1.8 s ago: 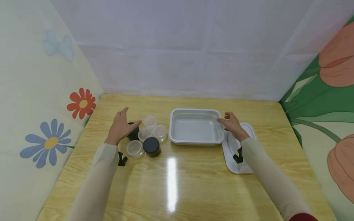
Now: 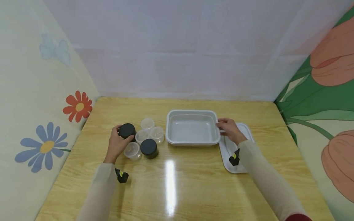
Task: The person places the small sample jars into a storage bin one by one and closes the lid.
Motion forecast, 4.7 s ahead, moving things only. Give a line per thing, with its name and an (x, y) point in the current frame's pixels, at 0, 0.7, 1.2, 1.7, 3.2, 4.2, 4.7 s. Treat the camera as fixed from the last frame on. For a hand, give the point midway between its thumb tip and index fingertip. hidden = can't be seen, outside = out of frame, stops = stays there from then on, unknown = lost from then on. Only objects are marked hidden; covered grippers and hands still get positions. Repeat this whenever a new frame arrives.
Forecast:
black sample jar: (127, 131) (127, 126) (130, 119) (140, 113) (179, 111) (201, 120) (203, 121)
left hand: (120, 130) (120, 124) (124, 117) (134, 110) (174, 110) (195, 120) (196, 122)

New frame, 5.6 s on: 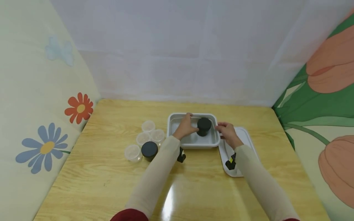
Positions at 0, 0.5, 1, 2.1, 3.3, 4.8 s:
left hand: (190, 122) (182, 118) (173, 117) (146, 119) (124, 139) (127, 151)

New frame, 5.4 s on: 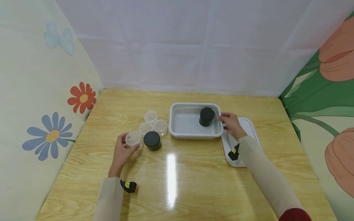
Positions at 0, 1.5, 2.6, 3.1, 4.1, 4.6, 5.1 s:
clear sample jar: (133, 139) (135, 119) (158, 110) (166, 110) (187, 115) (192, 120) (197, 123)
left hand: (127, 139) (131, 119) (153, 110) (161, 110) (181, 115) (186, 120) (191, 123)

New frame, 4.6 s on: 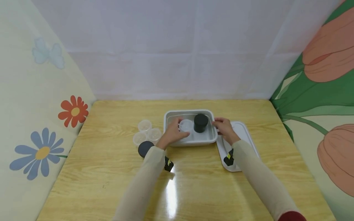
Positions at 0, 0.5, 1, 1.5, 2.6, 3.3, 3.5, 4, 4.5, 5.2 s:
clear sample jar: (186, 126) (192, 129) (197, 131) (199, 134) (204, 134) stops
left hand: (181, 127) (186, 129) (191, 133) (193, 134) (195, 134) (187, 130) (185, 129) (176, 126) (170, 123) (156, 122)

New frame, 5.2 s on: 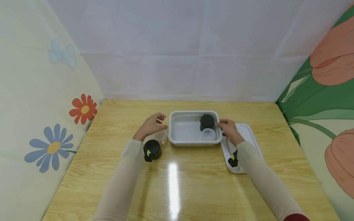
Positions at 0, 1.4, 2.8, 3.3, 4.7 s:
clear sample jar: (145, 138) (145, 138) (145, 138) (144, 136) (139, 125)
left hand: (161, 122) (133, 133) (139, 137) (138, 136) (134, 125)

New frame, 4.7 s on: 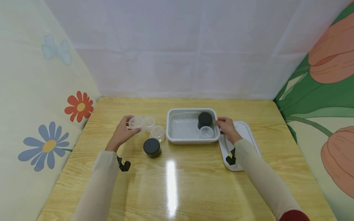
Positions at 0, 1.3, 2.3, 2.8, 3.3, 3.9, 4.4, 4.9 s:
clear sample jar: (136, 123) (157, 116) (179, 113) (185, 116) (188, 118) (190, 121) stops
left hand: (131, 123) (152, 115) (174, 112) (180, 115) (183, 118) (186, 119) (185, 120) (181, 117)

